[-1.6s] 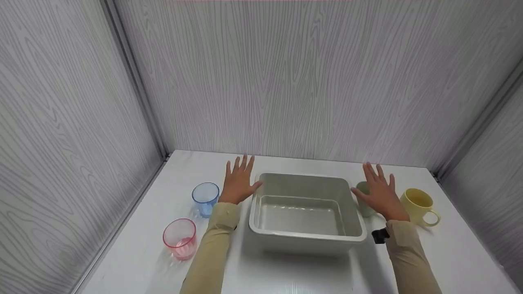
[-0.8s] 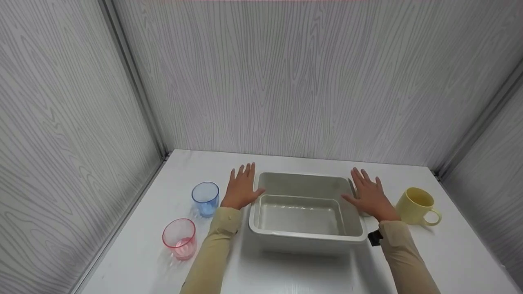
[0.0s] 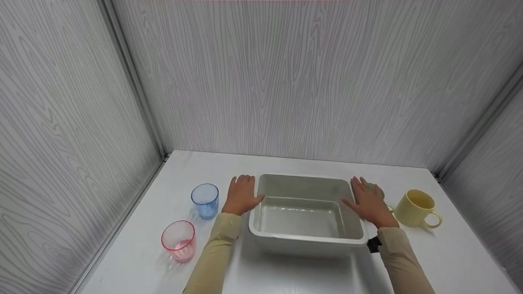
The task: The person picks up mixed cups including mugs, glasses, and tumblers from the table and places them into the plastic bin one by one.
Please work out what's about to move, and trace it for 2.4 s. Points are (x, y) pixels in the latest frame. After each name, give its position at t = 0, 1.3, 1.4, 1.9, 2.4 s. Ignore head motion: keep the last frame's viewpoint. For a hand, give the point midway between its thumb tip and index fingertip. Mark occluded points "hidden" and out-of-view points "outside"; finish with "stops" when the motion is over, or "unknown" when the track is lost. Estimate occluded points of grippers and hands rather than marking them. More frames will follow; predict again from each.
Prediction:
right hand: (344, 185) (346, 183) (347, 183) (358, 181) (375, 184)

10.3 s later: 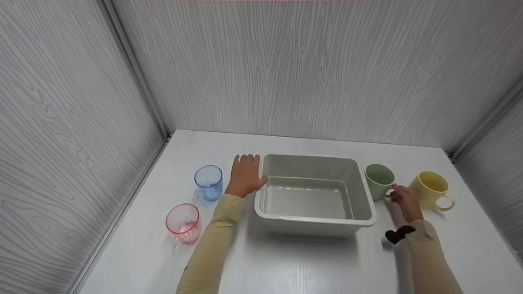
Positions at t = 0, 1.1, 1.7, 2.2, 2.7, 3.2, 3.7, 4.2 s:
green mug: (378, 181) (379, 182) (380, 182) (382, 179) (385, 176) (391, 168) (398, 161) (400, 152)
right hand: (390, 185) (389, 186) (394, 186) (401, 185) (406, 180) (416, 171) (425, 163) (428, 155)

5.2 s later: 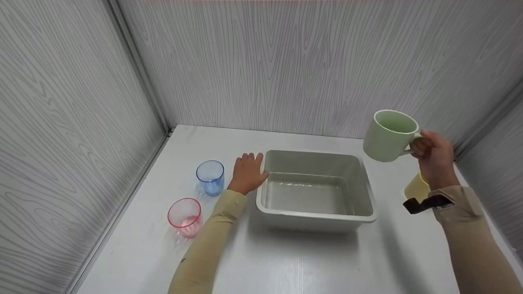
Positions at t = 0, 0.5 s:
green mug: (390, 136) (373, 135)
right hand: (423, 136) (405, 133)

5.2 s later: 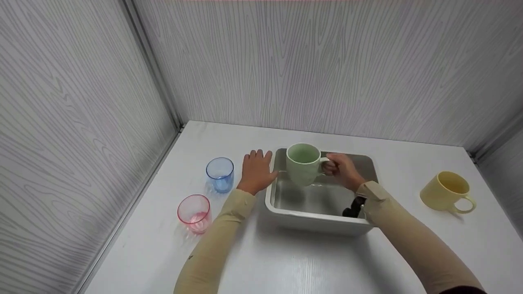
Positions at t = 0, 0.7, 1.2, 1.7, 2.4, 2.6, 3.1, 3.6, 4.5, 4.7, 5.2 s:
green mug: (303, 164) (299, 170) (297, 174) (296, 176) (295, 178) (294, 179) stops
right hand: (327, 157) (321, 162) (318, 165) (317, 166) (314, 168) (313, 169) (312, 171) (308, 175) (305, 176) (305, 176) (308, 172)

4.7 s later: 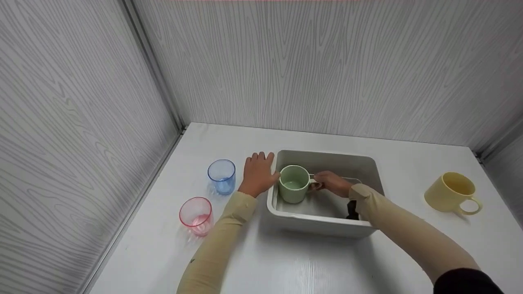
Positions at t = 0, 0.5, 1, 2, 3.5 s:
right hand: (307, 178) (310, 174) (309, 170) (311, 162) (347, 139)

